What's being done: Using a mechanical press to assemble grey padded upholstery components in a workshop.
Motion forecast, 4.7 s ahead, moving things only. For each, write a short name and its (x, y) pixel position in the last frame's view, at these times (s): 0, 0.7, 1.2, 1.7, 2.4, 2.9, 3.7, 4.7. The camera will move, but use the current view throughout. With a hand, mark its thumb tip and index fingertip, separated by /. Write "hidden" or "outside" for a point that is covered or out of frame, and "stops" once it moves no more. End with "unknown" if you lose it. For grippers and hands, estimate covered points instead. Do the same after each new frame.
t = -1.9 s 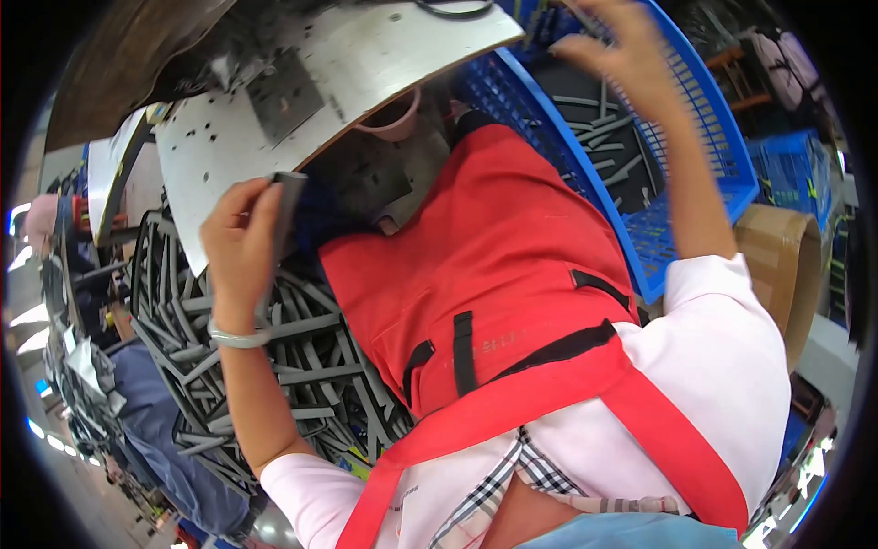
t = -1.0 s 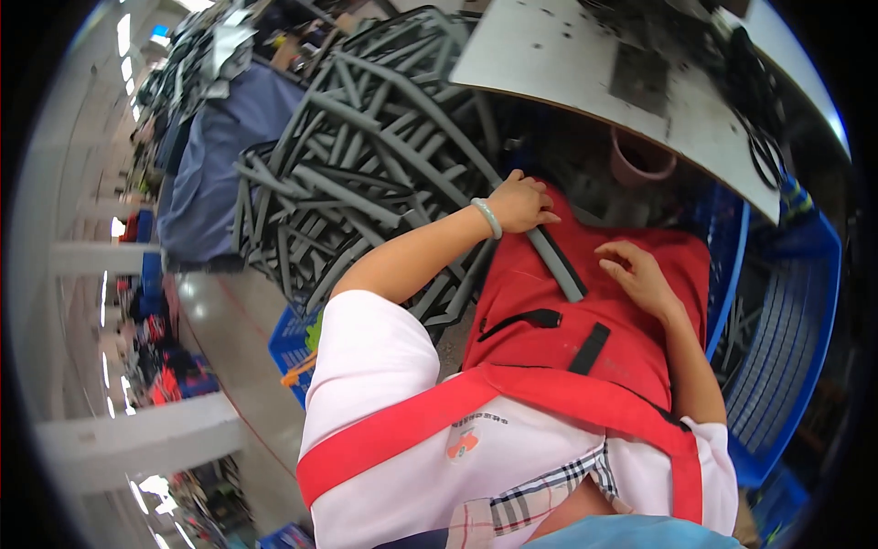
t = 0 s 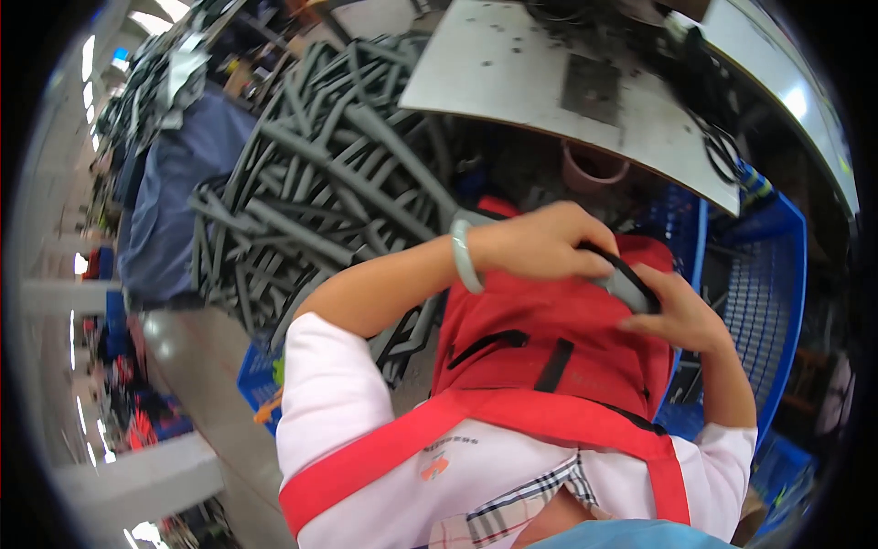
grey padded strips: (620, 281) (639, 99) (640, 80) (632, 81) (648, 182) (661, 127) (659, 83) (657, 126)
left hand: (603, 274)/(606, 267) (607, 84)/(597, 77) (605, 62)/(594, 59) (602, 67)/(589, 61) (646, 144)/(635, 150) (610, 105)/(600, 105) (606, 59)/(600, 60) (594, 120)/(584, 126)
right hand: (627, 333)/(624, 287) (660, 119)/(659, 86) (657, 96)/(655, 65) (654, 99)/(654, 67) (558, 216)/(552, 202) (682, 148)/(687, 124) (678, 105)/(683, 85) (682, 158)/(688, 118)

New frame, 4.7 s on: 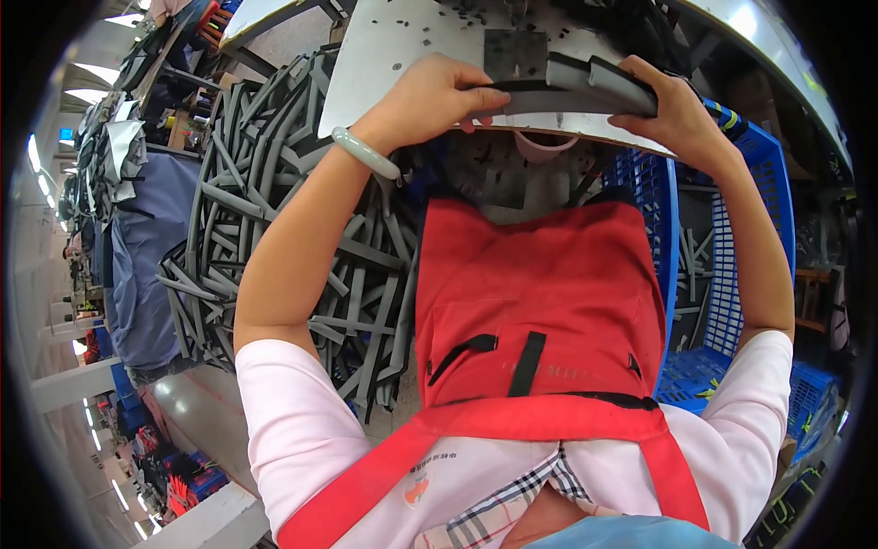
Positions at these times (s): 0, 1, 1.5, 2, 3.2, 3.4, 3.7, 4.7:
grey padded strips: (583, 89) (589, 43) (595, 30) (651, 24) hidden hidden hidden hidden
grey padded strips: hidden hidden hidden (403, 45) (557, 272) (584, 328) (549, 170) (543, 34)
left hand: (506, 104)/(498, 112) (507, 37)/(505, 43) (506, 26)/(504, 35) (449, 13)/(452, 17) (545, 295)/(553, 280) (554, 357)/(567, 335) (519, 180)/(513, 173) (512, 32)/(513, 32)
right hand: (621, 117)/(618, 69) (621, 75)/(628, 29) (621, 62)/(628, 19) (658, 59)/(660, 34) (602, 354)/(595, 302) (565, 360)/(543, 296) (569, 187)/(567, 156) (558, 46)/(550, 16)

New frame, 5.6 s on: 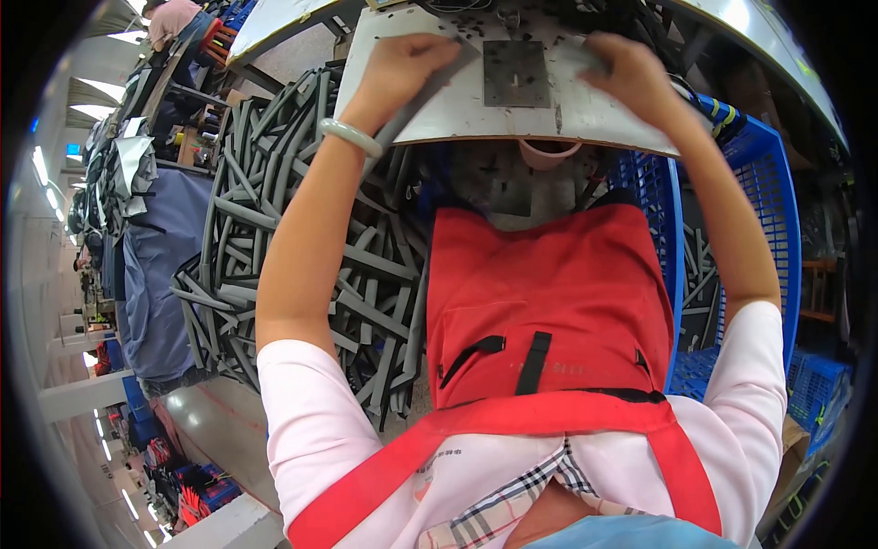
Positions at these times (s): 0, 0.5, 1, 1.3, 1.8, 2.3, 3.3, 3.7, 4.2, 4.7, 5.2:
grey padded strips: (587, 60) (493, 181) (519, 212) (526, 235) (448, 219) (534, 221) (547, 65) (539, 46) (596, 133) (567, 107) (562, 66)
left hand: (458, 50)/(461, 51) (507, 146)/(505, 135) (450, 225)/(444, 220) (445, 237)/(436, 243) (355, 271)/(350, 257) (485, 232)/(498, 208) (507, 63)/(499, 66) (499, 45)/(497, 46) (588, 75)/(579, 80) (508, 127)/(518, 133) (506, 65)/(499, 65)
right hand: (582, 82)/(579, 55) (502, 183)/(490, 166) (550, 227)/(555, 217) (533, 249)/(547, 248) (484, 225)/(488, 227) (565, 211)/(570, 203) (570, 75)/(573, 42) (566, 55)/(565, 20) (504, 181)/(502, 173) (618, 120)/(608, 74) (605, 89)/(600, 39)

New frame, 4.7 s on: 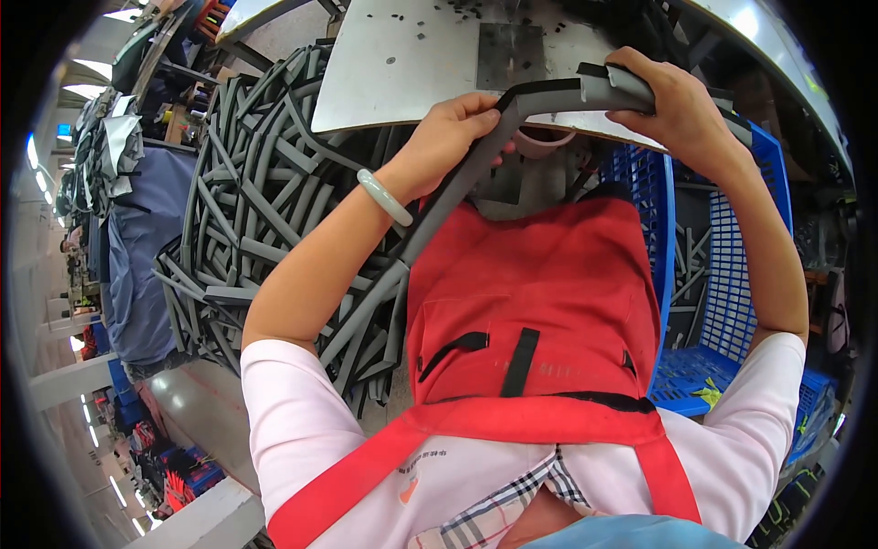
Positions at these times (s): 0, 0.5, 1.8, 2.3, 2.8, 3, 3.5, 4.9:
grey padded strips: (569, 95) (566, 56) (597, 118) (596, 61) (597, 37) (614, 39) (599, 127) hidden
left hand: (504, 111)/(514, 118) (508, 47)/(499, 47) (520, 152)/(518, 155) (506, 50)/(497, 46) (499, 26)/(494, 25) (445, 5)/(452, 6) (581, 90)/(568, 92) outside/(394, 8)
right hand: (623, 113)/(616, 65) (611, 81)/(609, 29) (626, 110)/(632, 77) (612, 59)/(620, 45) (607, 34)/(603, 11) (627, 45)/(630, 35) (534, 164)/(524, 143) (708, 100)/(711, 80)

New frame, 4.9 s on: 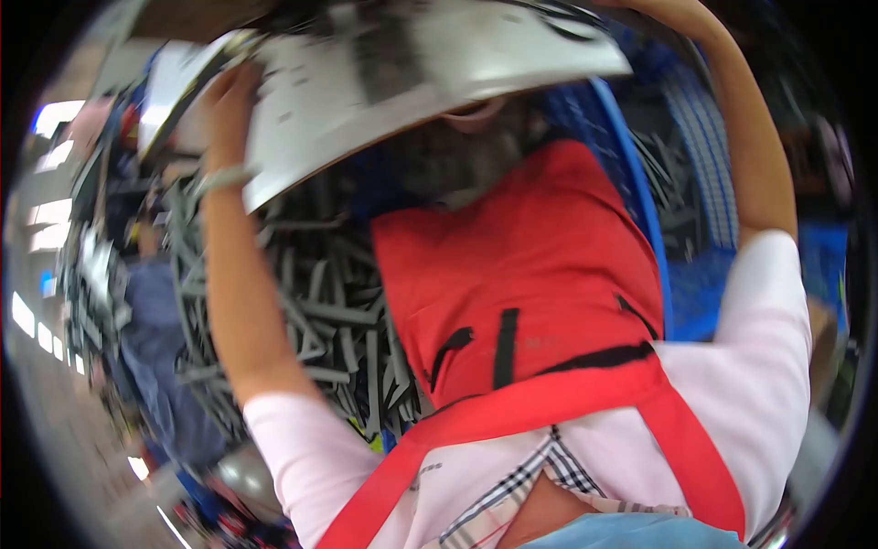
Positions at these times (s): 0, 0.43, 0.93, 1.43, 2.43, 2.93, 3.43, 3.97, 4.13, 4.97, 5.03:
grey padded strips: hidden (291, 134) (336, 195) (396, 272) (491, 284) (412, 90) (397, 38) (383, 10) (411, 64) (441, 57) (438, 52)
left hand: (249, 66)/(261, 69) (298, 123)/(295, 123) (338, 123)/(336, 121) (555, 234)/(540, 223) (497, 250)/(508, 292) (376, 108)/(376, 103) (360, 52)/(355, 53) (325, 38)/(326, 35) (347, 69)/(342, 65) (368, 93)/(367, 95) (359, 85)/(357, 85)
right hand: (602, 2)/outside (666, 202)/(675, 182) (631, 196)/(644, 169) (580, 208)/(562, 191) (568, 259)/(536, 241) (473, 73)/(452, 47) (443, 30)/(415, 1) (431, 1)/outside (446, 65)/(412, 37) (526, 39)/(508, 11) (519, 35)/(502, 7)

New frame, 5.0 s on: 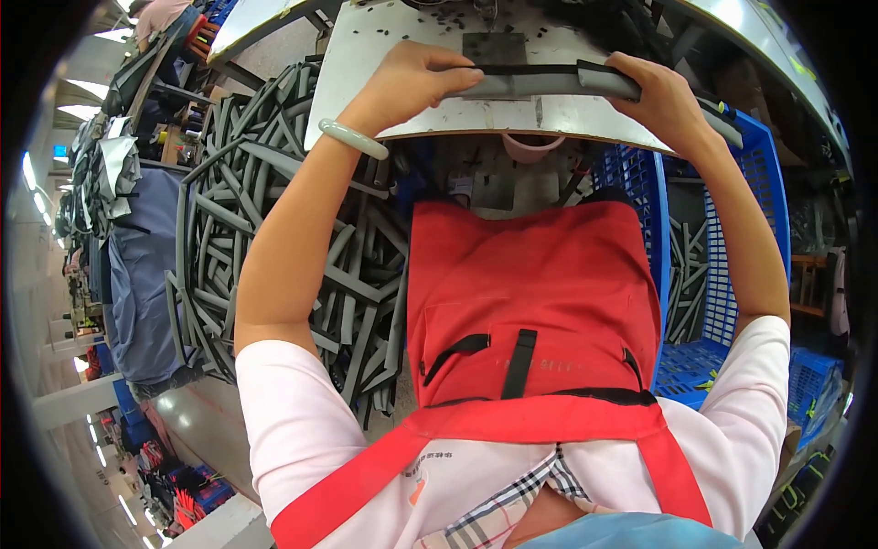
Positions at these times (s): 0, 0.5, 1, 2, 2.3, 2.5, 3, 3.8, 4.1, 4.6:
grey padded strips: (551, 81) (536, 48) (593, 16) (564, 54) (569, 35) (567, 25) (570, 130) (592, 66) (588, 47) (586, 31)
left hand: (480, 78)/(471, 78) (454, 45)/(458, 48) (415, 29)/(423, 33) (484, 56)/(479, 59) (485, 36)/(482, 38) (469, 21)/(472, 29) (551, 84)/(537, 88) (476, 66)/(471, 64) (464, 47)/(467, 47) (444, 25)/(449, 33)
right hand: (618, 95)/(614, 67) (601, 62)/(594, 37) (615, 53)/(617, 31) (610, 75)/(610, 31) (612, 64)/(610, 23) (610, 52)/(615, 31) (490, 173)/(480, 161) (620, 94)/(631, 39) (613, 74)/(619, 31) (609, 56)/(619, 32)

